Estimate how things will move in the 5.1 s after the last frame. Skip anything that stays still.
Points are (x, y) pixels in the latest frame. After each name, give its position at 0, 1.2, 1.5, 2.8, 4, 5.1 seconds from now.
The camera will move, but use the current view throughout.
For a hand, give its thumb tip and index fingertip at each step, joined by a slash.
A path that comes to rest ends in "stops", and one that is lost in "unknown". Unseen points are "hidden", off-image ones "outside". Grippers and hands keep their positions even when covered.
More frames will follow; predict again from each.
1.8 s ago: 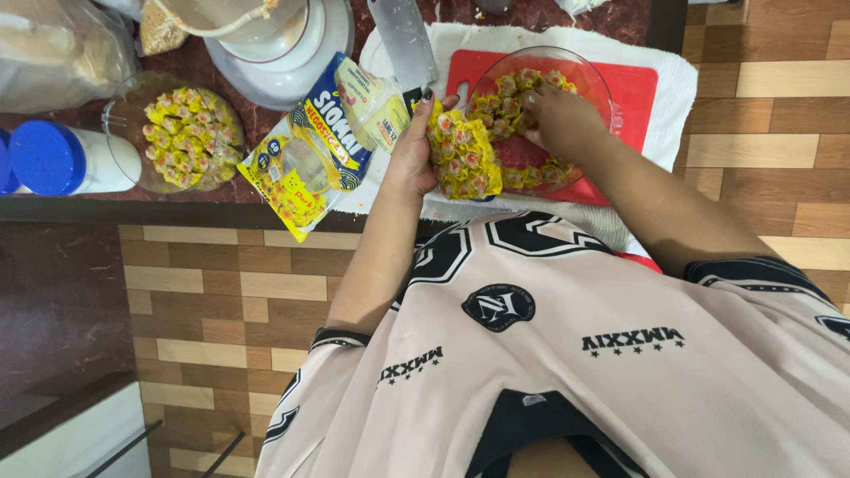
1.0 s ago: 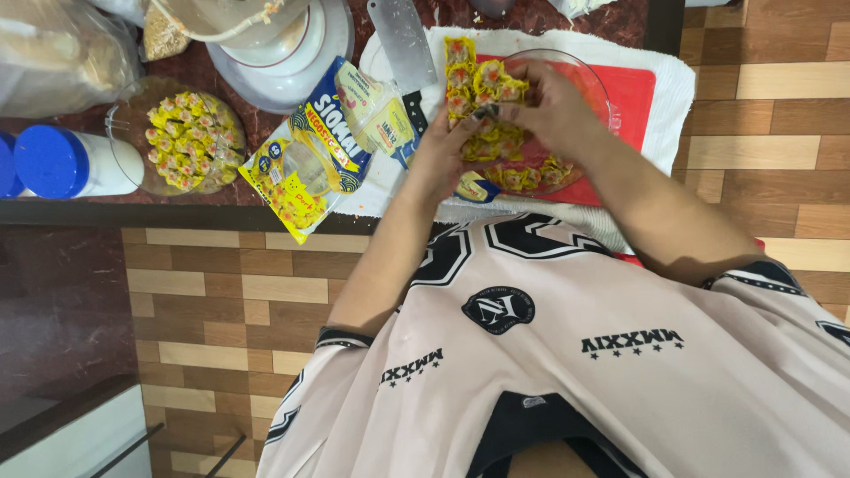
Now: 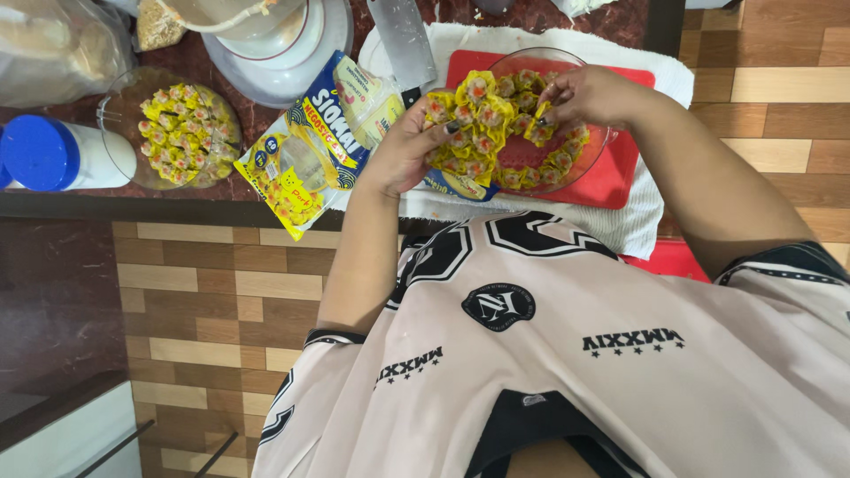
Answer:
clump of yellow siomai dumplings: (467, 129) (486, 133) (485, 134) (480, 134) (480, 133) (488, 140)
left hand: (450, 130)/(457, 101) (470, 135)/(480, 104) (468, 136)/(477, 102) (464, 137)/(472, 110) (464, 132)/(473, 109) (473, 137)/(483, 116)
right hand: (550, 118)/(542, 105) (547, 132)/(539, 117) (548, 130)/(544, 118) (551, 134)/(539, 81) (554, 142)/(545, 109) (535, 147)/(523, 69)

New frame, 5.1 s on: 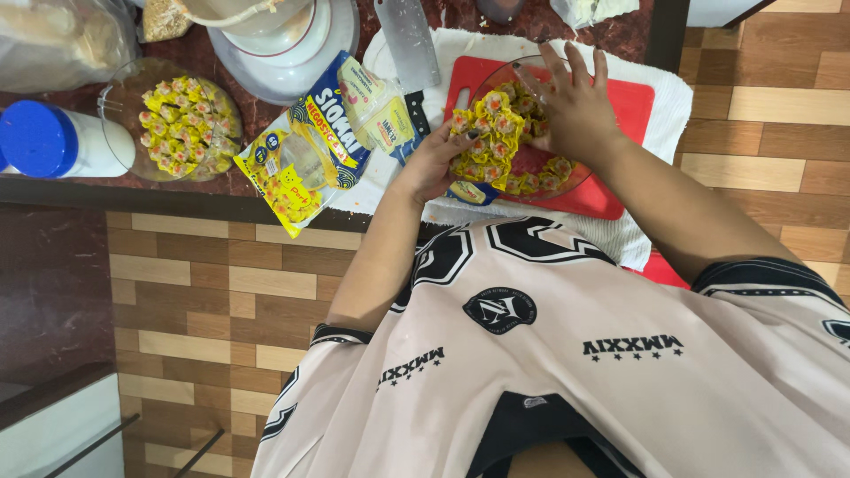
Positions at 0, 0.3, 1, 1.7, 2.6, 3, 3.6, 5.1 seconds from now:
clump of yellow siomai dumplings: (486, 139) (498, 141) (501, 173) (516, 180) (517, 179) (520, 177) (519, 178) (509, 176)
left hand: (472, 136)/(482, 116) (478, 147)/(473, 108) (478, 171)/(495, 163) (491, 179)/(510, 171) (490, 180)/(502, 160) (492, 179)/(499, 159) (495, 176)/(515, 167) (487, 179)/(495, 155)
right hand: (532, 146)/(521, 69) (546, 144)/(521, 77) (490, 146)/(476, 136) (503, 162)/(491, 151) (513, 151)/(501, 137) (514, 154)/(501, 144) (522, 156)/(510, 145) (520, 137)/(506, 147)

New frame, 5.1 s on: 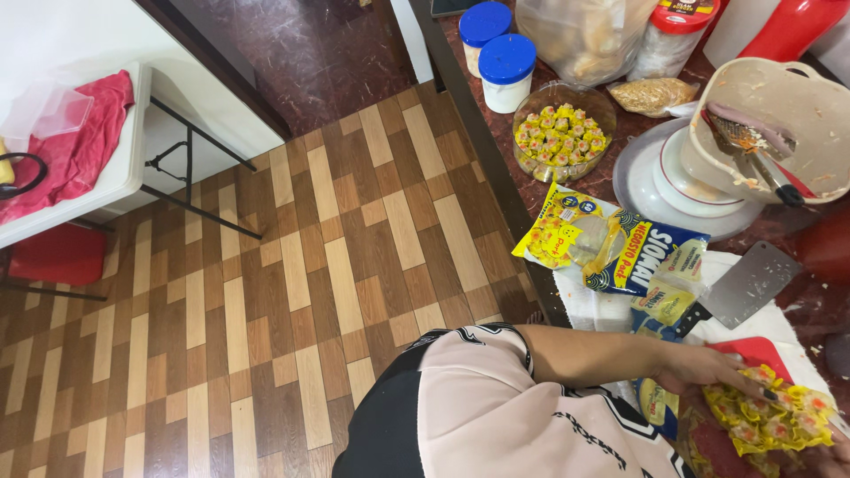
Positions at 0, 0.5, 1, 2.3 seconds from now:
clump of yellow siomai dumplings: (769, 412) (766, 417) (767, 425) (808, 353)
left hand: (762, 393)/(771, 384) (759, 395)/(769, 390) (760, 406)/(766, 409) (796, 337)/(815, 336)
right hand: (810, 404)/(776, 388) (799, 407)/(780, 389) (790, 405)/(787, 386) (811, 456)/(819, 442)

